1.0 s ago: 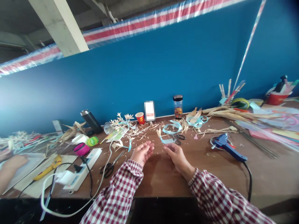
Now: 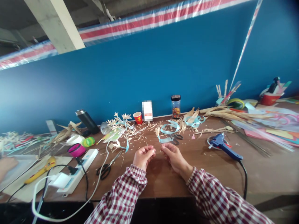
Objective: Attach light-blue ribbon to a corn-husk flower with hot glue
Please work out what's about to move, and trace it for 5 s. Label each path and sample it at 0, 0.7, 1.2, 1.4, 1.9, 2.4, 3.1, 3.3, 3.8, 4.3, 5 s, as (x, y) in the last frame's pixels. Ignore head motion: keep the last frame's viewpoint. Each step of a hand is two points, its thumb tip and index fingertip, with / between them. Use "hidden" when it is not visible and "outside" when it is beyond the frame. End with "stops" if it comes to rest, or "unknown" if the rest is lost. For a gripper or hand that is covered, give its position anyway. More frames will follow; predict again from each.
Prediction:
corn-husk flower on a wire stem: (157, 132) (153, 135) (152, 138) (152, 140) (151, 141) (151, 141) (151, 141) (150, 142) (150, 143) stops
light-blue ribbon strip: (165, 140) (160, 143) (158, 148) (158, 148) (156, 151) (155, 152) (155, 154) stops
left hand: (156, 149)/(152, 148) (155, 140)/(155, 140) (155, 143)/(154, 143) (155, 143)/(154, 142) (155, 145)/(155, 145) (155, 146)/(155, 145) (156, 148)/(153, 147) (156, 148)/(152, 149) (155, 148)/(151, 148) (156, 149)/(154, 147) (156, 150)/(153, 149)
right hand: (162, 146)/(163, 148) (159, 150)/(160, 153) (163, 147)/(160, 148) (162, 147)/(160, 150) (161, 148)/(159, 153) (160, 151)/(156, 152) (159, 152)/(155, 153) (159, 152)/(155, 153) (159, 153)/(156, 154) (160, 153)/(157, 155) (159, 155)/(157, 157)

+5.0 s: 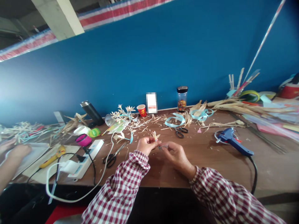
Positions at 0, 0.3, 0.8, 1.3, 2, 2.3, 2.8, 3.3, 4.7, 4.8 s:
corn-husk flower on a wire stem: (155, 136) (155, 136) (151, 134) (154, 132) (153, 132) (161, 132) (164, 134) stops
light-blue ribbon strip: (161, 147) (160, 148) (160, 144) (160, 142) (156, 141) (158, 147) (158, 146) (163, 148) stops
left hand: (161, 142)/(158, 141) (162, 142)/(158, 141) (157, 138)/(154, 138) (154, 134)/(157, 138) (160, 143)/(159, 147) (164, 147)/(162, 149) (164, 144)/(162, 146) (165, 146)/(164, 148) stops
right hand: (163, 148)/(161, 150) (162, 148)/(161, 150) (165, 143)/(161, 147) (164, 146)/(162, 147) (164, 139)/(162, 138) (161, 140)/(162, 140) (162, 142)/(164, 143) stops

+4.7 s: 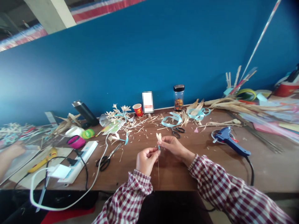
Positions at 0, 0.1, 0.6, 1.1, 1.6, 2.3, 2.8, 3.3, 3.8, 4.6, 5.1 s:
corn-husk flower on a wire stem: (159, 138) (159, 137) (158, 139) (159, 138) (157, 138) (156, 140) (152, 138) (154, 137) stops
light-blue ribbon strip: (158, 148) (159, 148) (162, 153) (159, 151) (158, 150) (158, 153) (158, 149) stops
left hand: (161, 151)/(158, 150) (161, 150)/(159, 151) (162, 152)/(161, 155) (158, 145)/(158, 147) (158, 145)/(158, 147) (158, 148)/(158, 149) (155, 144)/(155, 143) (157, 142)/(157, 143) (160, 141)/(158, 144) stops

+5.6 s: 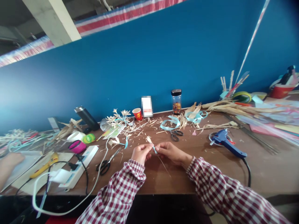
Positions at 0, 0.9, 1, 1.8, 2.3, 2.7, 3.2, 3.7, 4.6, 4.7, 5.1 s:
blue hot glue gun: (226, 141) (226, 141) (226, 141) (226, 141) (226, 141) (224, 140) (249, 134) (173, 153) (167, 152) stops
left hand: (154, 143)/(153, 145) (153, 146)/(152, 149) (153, 146)/(152, 149) (157, 147)/(154, 150) (156, 147)/(154, 148) (157, 147)/(154, 148) (156, 147)/(154, 150) (155, 148)/(155, 152) stops
right hand: (157, 148)/(156, 153) (156, 149)/(158, 145) (156, 150)/(158, 145) (165, 147)/(162, 147) (190, 158)/(187, 158) (233, 147)/(235, 145) (252, 144)/(251, 142) (180, 155)/(184, 167) (172, 152)/(178, 165) stops

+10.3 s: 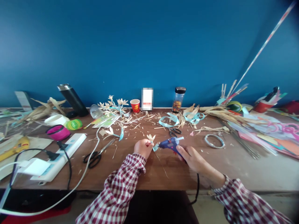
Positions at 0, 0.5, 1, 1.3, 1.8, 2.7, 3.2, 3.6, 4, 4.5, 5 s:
corn-husk flower on a wire stem: (151, 139) (150, 138) (151, 138) (151, 138) (150, 138) (157, 137) (159, 149) (160, 152) (162, 156) (163, 157) (164, 156)
light-blue ribbon strip: (156, 147) (154, 148) (156, 148) (156, 147) (156, 147) (166, 149) (170, 164) (168, 169) (170, 173) stops
blue hot glue gun: (171, 144) (168, 144) (171, 145) (172, 145) (188, 143) (232, 146) stops
right hand: (177, 146)/(181, 159) (175, 146)/(179, 158) (176, 148)/(181, 161) (177, 148)/(182, 161) (195, 150)/(193, 148) (198, 159)/(193, 152) (177, 162)/(166, 167) (176, 163)/(167, 170) (177, 168)/(168, 175) (177, 174)/(168, 177) (177, 172)/(169, 177)

